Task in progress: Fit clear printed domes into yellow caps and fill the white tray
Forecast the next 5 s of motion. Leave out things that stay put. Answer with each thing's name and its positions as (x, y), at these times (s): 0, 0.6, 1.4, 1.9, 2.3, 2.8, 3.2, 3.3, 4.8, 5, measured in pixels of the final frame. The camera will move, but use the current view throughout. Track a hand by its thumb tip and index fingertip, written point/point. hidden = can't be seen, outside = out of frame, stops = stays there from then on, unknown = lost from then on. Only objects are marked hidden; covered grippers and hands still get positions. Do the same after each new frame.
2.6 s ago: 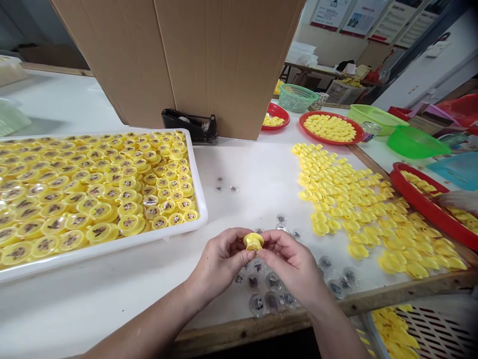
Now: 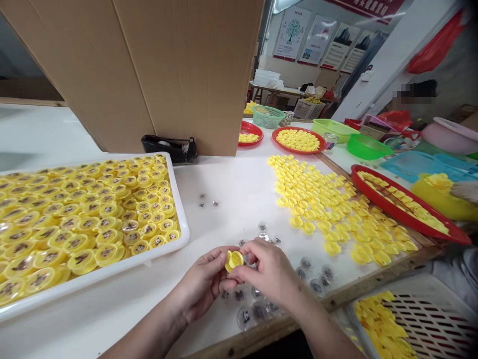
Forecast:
yellow plastic cap: (235, 261) (222, 251) (222, 250) (225, 253) (226, 257) (226, 259) (228, 259) (228, 260) (223, 255) (228, 254)
clear printed dome: hidden hidden (261, 232) (229, 251) (229, 255) (229, 257) stops
left hand: (230, 253)/(239, 251) (217, 241)/(224, 242) (217, 242)/(224, 240) (219, 245)/(228, 245) (223, 250)/(228, 248) (224, 250)/(229, 249) (224, 251)/(228, 249) (225, 252)/(227, 249) (232, 263)/(230, 247) (231, 263)/(230, 251)
right hand: (235, 269)/(243, 261) (261, 230)/(259, 226) (260, 232)/(258, 227) (231, 250)/(228, 244) (232, 261)/(226, 251) (230, 267)/(223, 252) (232, 266)/(225, 254) (232, 267)/(224, 253) (235, 259)/(228, 257) (236, 265)/(235, 248)

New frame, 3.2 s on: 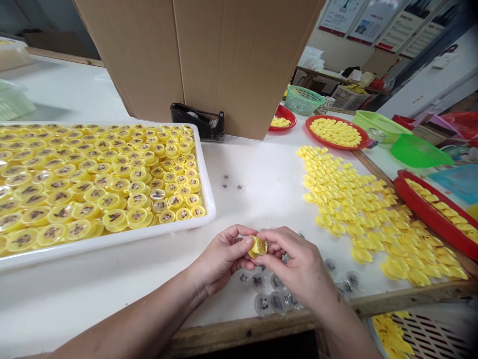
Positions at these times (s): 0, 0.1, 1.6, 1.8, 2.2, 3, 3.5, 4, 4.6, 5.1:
yellow plastic cap: (258, 247) (258, 247) (254, 242) (258, 242) (257, 246) (183, 168) hidden hidden hidden hidden
yellow plastic cap: (338, 230) (338, 230) (338, 230) (338, 230) (338, 230) (338, 230) (338, 230) (338, 230) (272, 252) (254, 241)
left hand: (257, 238)/(256, 236) (257, 239)/(256, 236) (266, 252)/(261, 235) (263, 252)/(260, 239) (262, 255)/(261, 246) (187, 178)/(193, 169) (165, 160)/(164, 153) unknown
right hand: (261, 254)/(256, 241) (261, 255)/(255, 240) (266, 249)/(260, 245) (266, 255)/(267, 237) (261, 255)/(261, 248) (292, 235)/(278, 227) unknown

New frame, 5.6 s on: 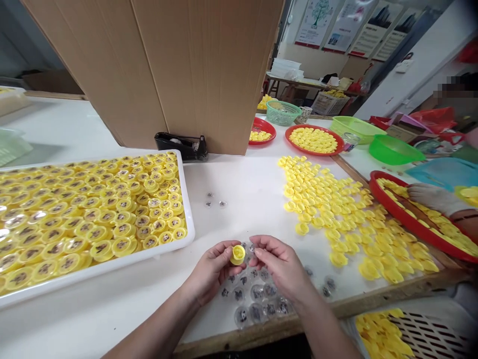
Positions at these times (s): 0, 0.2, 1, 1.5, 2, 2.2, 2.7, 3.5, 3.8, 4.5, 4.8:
yellow plastic cap: (238, 254) (237, 255) (240, 255) (242, 258) (241, 254) (239, 258) (238, 260) (149, 190) (142, 193) hidden hidden
clear printed dome: (252, 247) (240, 252) (242, 254) (245, 258) (244, 257) (240, 263) (238, 264) hidden hidden hidden hidden
yellow plastic cap: (302, 228) (302, 228) (302, 228) (302, 228) (302, 228) (302, 228) (302, 228) (302, 228) (302, 228) (302, 227) (247, 254)
left hand: (234, 248)/(239, 245) (235, 249)/(241, 245) (237, 257)/(240, 244) (241, 266)/(243, 247) (240, 260)/(246, 247) (243, 261)/(246, 250) (241, 264)/(242, 257) (152, 198)/(154, 189) (145, 197)/(143, 188) (217, 250)/(217, 241) (238, 245)/(245, 242)
right hand: (257, 248)/(253, 239) (243, 251)/(241, 246) (249, 260)/(239, 250) (248, 263)/(241, 253) (244, 262)/(240, 253) (245, 264)/(243, 252) (244, 267)/(242, 263) (278, 247)/(277, 233) (300, 253)/(299, 241) (301, 227)/(305, 230) (255, 257)/(253, 252)

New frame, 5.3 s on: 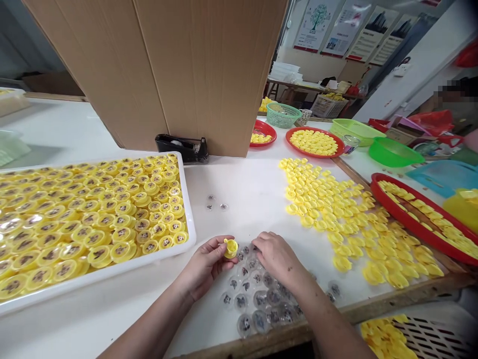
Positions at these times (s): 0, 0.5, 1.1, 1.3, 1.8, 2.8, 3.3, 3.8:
yellow plastic cap: (230, 248) (232, 248) (235, 255) (236, 256) (239, 256) stops
clear printed dome: hidden (254, 242) (240, 253) (241, 254) (243, 256) (244, 261) stops
left hand: (228, 244)/(232, 240) (229, 245)/(233, 239) (237, 252)/(240, 246) (237, 254)/(239, 246) (237, 258)/(239, 247) (240, 258)/(242, 251) (239, 260)/(240, 250) (241, 264)/(242, 250)
right hand: (261, 251)/(255, 254) (256, 244)/(250, 240) (243, 256)/(236, 249) (245, 260)/(236, 251) (241, 264)/(241, 251) (247, 266)/(241, 255) (244, 265)/(240, 249) (243, 266)/(242, 253)

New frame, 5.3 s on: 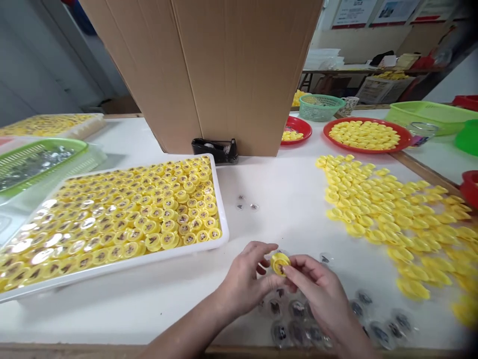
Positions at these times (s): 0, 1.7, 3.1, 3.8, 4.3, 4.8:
yellow plastic cap: (413, 289) (408, 288) (268, 256) (272, 256) (278, 261) (275, 262)
clear printed dome: hidden hidden (326, 250) (277, 256) (282, 260) (280, 263)
left hand: (286, 281)/(281, 253) (244, 258)/(243, 244) (266, 247)/(271, 247) (271, 251)/(276, 243) (274, 256)/(281, 246) (273, 263)/(276, 246)
right hand: (284, 266)/(282, 267) (401, 286)/(416, 286) (329, 254)/(323, 249) (283, 260)/(275, 250) (287, 266)/(276, 256) (282, 269)/(277, 259)

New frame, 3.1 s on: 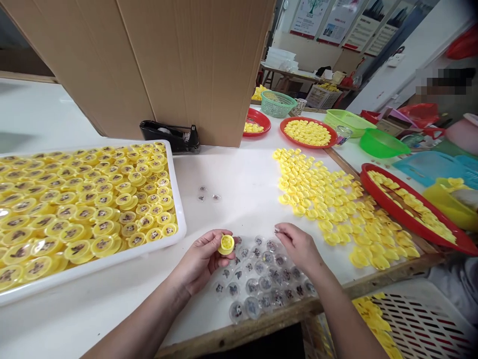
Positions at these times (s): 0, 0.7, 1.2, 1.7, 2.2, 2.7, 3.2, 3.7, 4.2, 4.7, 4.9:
yellow plastic cap: (226, 244) (221, 244) (226, 248) (225, 248) (220, 246) (227, 247) (231, 248) (181, 203) (151, 169) (150, 169) hidden
clear printed dome: (277, 230) (234, 242) (238, 246) (237, 249) (234, 249) (233, 252) (236, 251) (187, 204) hidden hidden hidden
left hand: (225, 236)/(230, 235) (228, 239)/(234, 230) (231, 244)/(239, 232) (231, 250)/(235, 233) (235, 258)/(237, 236) (239, 254)/(237, 243) (237, 252)/(238, 247) (186, 207)/(191, 202) (152, 176)/(155, 168) (149, 175)/(157, 173) (145, 175)/(152, 172)
right hand: (279, 234)/(275, 230) (239, 245)/(232, 237) (242, 251)/(233, 243) (239, 254)/(234, 245) (239, 253)/(233, 244) (242, 255)/(241, 247) (241, 251)/(241, 253) (243, 230)/(239, 223) (293, 236)/(291, 229) (297, 226)/(296, 221) (301, 220)/(300, 217)

